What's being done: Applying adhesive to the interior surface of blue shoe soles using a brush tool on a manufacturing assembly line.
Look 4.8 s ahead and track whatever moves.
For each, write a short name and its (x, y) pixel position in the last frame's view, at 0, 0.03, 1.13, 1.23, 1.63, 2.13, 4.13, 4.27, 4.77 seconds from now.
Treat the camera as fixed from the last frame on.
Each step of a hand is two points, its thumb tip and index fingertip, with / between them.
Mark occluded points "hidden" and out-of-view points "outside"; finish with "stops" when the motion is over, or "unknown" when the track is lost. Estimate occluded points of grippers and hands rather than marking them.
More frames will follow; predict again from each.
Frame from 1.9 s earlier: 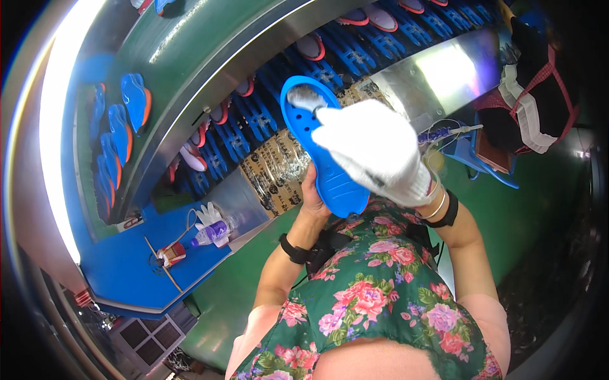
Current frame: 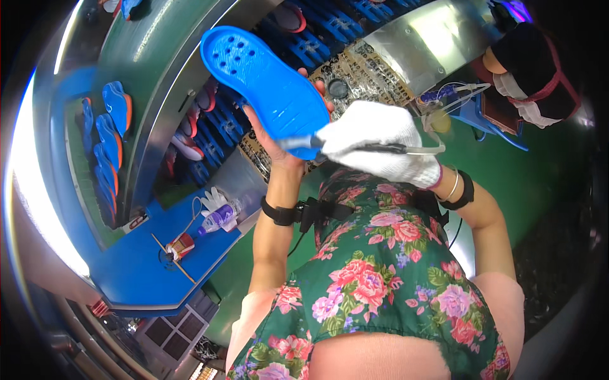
black-handled glue brush: (350, 145) (345, 144) (351, 163) (339, 160) (340, 175) (363, 62) (365, 129) (365, 107) (350, 121)
blue shoe sole with orange edge: (269, 91) (271, 92) (320, 85) (320, 82) (303, 81) (312, 93) (227, 84) (158, 92) (127, 75)
left hand: (238, 107)/(299, 71) (237, 108)/(298, 70) (274, 93)/(328, 88) (273, 91)/(328, 87) (256, 91)/(314, 73) (277, 96)/(323, 87) (193, 134)/(243, 66) (130, 152)/(167, 63) (119, 109)/(132, 70)
right hand: (338, 168)/(329, 160) (338, 165)/(328, 158) (350, 181)/(338, 175) (346, 179)/(330, 176) (332, 177)/(325, 172) (351, 72)/(345, 61) (360, 137)/(356, 125) (360, 112)/(352, 99) (336, 128)/(330, 118)

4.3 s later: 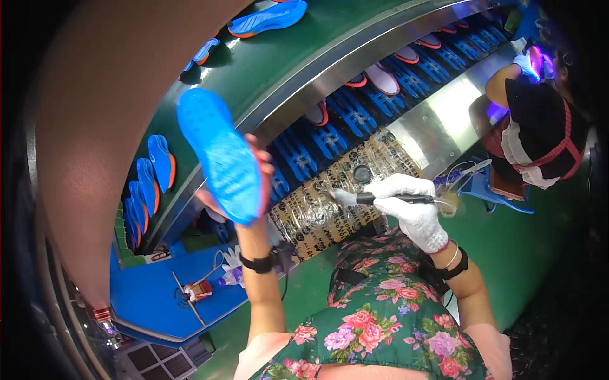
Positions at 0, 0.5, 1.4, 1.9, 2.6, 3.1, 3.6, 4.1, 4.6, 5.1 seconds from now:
black-handled glue brush: (383, 199) (370, 206) (389, 189) (391, 198) (375, 187) (357, 191) (339, 193) (357, 193) (347, 200) (363, 221)
blue shoe sole with orange edge: (222, 156) (184, 122) (180, 135) stops
blue shoe sole with orange edge: (268, 19) (268, 19) (268, 19) (267, 35) (269, 148) (319, 196) (335, 185) (334, 195) (334, 188) (324, 190)
left hand: (190, 198)/(232, 133) (170, 150)/(191, 121) (315, 30)/(263, 22) (280, 46)/(266, 48) (289, 154)/(280, 139) (287, 193)/(323, 162) (304, 192)/(337, 172) (290, 187)/(329, 161) (281, 185)/(322, 160) (273, 187)/(330, 165)
right hand: (378, 203)/(373, 192) (358, 211)/(355, 203) (381, 193)/(379, 185) (384, 201)/(381, 193) (383, 193)/(377, 181) (356, 201)/(353, 191) (350, 204)/(338, 189) (352, 202)/(347, 192) (351, 217)/(340, 213) (356, 229)/(350, 223)

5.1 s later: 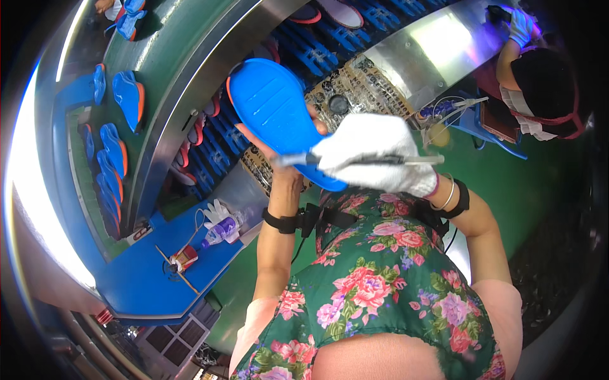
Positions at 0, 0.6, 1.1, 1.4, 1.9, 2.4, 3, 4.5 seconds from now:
black-handled glue brush: (343, 159) (340, 182) (339, 178) (344, 188) (366, 115) (375, 137) (344, 96) (337, 142)
blue shoe sole with orange edge: (283, 123) (268, 118) (284, 116) (304, 115) (318, 126) (328, 113) (323, 118) (280, 97)
left hand: (231, 131)/(296, 95) (219, 131)/(278, 97) (226, 106)/(296, 82) (247, 93)/(322, 87) (298, 106)/(332, 98) (276, 119)/(320, 101) (297, 129)/(332, 107) (249, 111)/(304, 74)
right hand: (334, 169)/(325, 162) (334, 187)/(326, 182) (340, 195)/(329, 191) (343, 201)/(330, 198) (364, 122)/(358, 108) (366, 142)/(362, 131) (348, 117)/(333, 95) (339, 160)/(327, 151)

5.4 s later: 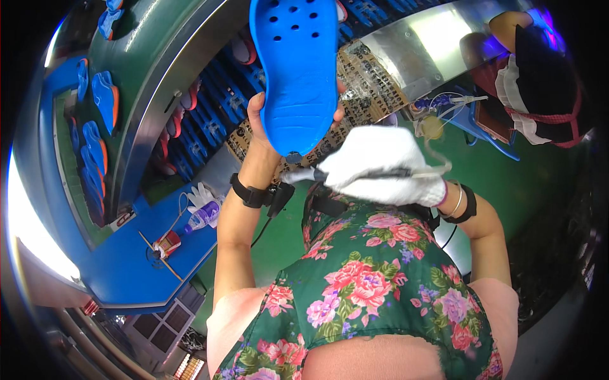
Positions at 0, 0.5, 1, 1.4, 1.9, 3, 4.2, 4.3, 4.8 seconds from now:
black-handled glue brush: (347, 175) (344, 166) (345, 165) (392, 54) (354, 131) (351, 124) (368, 97) (374, 97) (373, 79)
blue shoe sole with orange edge: (297, 71) (323, 78) (309, 67) (325, 96) (301, 78) (139, 28) (124, 44) stops
blue shoe sole with orange edge: hidden hidden hidden hidden hidden hidden outside outside (233, 72)
left hand: (244, 94)/(332, 72) (269, 88)/(340, 80) (262, 80)/(333, 71) (286, 95)/(343, 93) (262, 88)/(323, 78) (128, 60)/(154, 16) outside (168, 0)/(166, 10) (240, 89)/(239, 69)
right hand: (344, 183)/(336, 177) (346, 182)/(336, 175) (339, 170)/(334, 161) (377, 64)/(371, 52) (342, 151)/(337, 138) (346, 127)/(341, 117) (365, 101)/(359, 91) (374, 99)/(367, 89) (380, 88)/(367, 71)

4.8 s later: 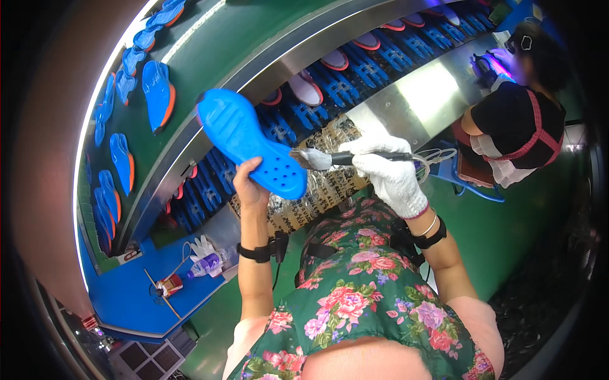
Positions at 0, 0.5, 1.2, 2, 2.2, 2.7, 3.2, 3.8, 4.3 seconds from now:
black-handled glue brush: (354, 158) (317, 161) (298, 184) (299, 226) (296, 208) (303, 234) (307, 224) (319, 226) (343, 174)
blue shoe sole with orange edge: (249, 142) (292, 168) (298, 175) (266, 182) (260, 179) (251, 171) (271, 169) (298, 176) (316, 177)
left hand: (255, 158)/(254, 141) (246, 170)/(281, 138) (254, 186)/(290, 157) (228, 192)/(279, 167) (224, 189)/(281, 167) (213, 185)/(261, 160) (222, 160)/(285, 150) (263, 144)/(307, 158) (297, 170)/(318, 161)
right hand: (359, 164)/(351, 152) (320, 175)/(309, 155) (309, 203)/(294, 192) (303, 230)/(294, 225) (301, 225)/(290, 219) (304, 238)/(294, 234) (315, 240)/(303, 236) (315, 235)/(308, 232) (342, 179)/(336, 170)

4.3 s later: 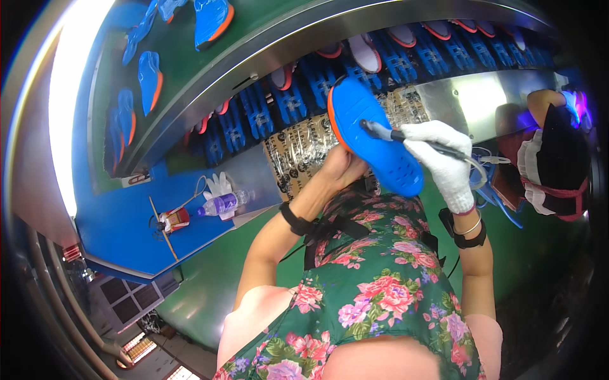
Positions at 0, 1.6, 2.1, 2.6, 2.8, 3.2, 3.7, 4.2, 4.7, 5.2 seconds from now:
black-handled glue brush: (414, 140) (378, 151) (389, 140) (371, 188) (380, 169) (375, 205) (369, 206) (379, 195) (400, 170) (397, 157)
blue shoe sole with orange edge: (373, 137) (353, 121) (336, 112) (330, 105) (331, 104) (349, 109) (375, 122) (370, 116) (363, 116) (363, 122)
left hand: (355, 123)/(378, 120) (335, 133)/(368, 122) (308, 112)/(361, 97) (299, 106)/(363, 96) (294, 107)/(358, 97) (315, 114)/(374, 115) (337, 117)/(383, 125) (325, 112)/(381, 120) (326, 107)/(370, 118) (332, 119)/(377, 126)
right hand: (411, 145)/(408, 133) (380, 158)/(377, 143) (382, 153)/(381, 138) (368, 197)/(362, 188) (375, 183)/(372, 176) (370, 213)/(364, 208) (370, 224)/(361, 217) (375, 202)/(373, 195) (392, 177)/(392, 168) (391, 179)/(384, 170)

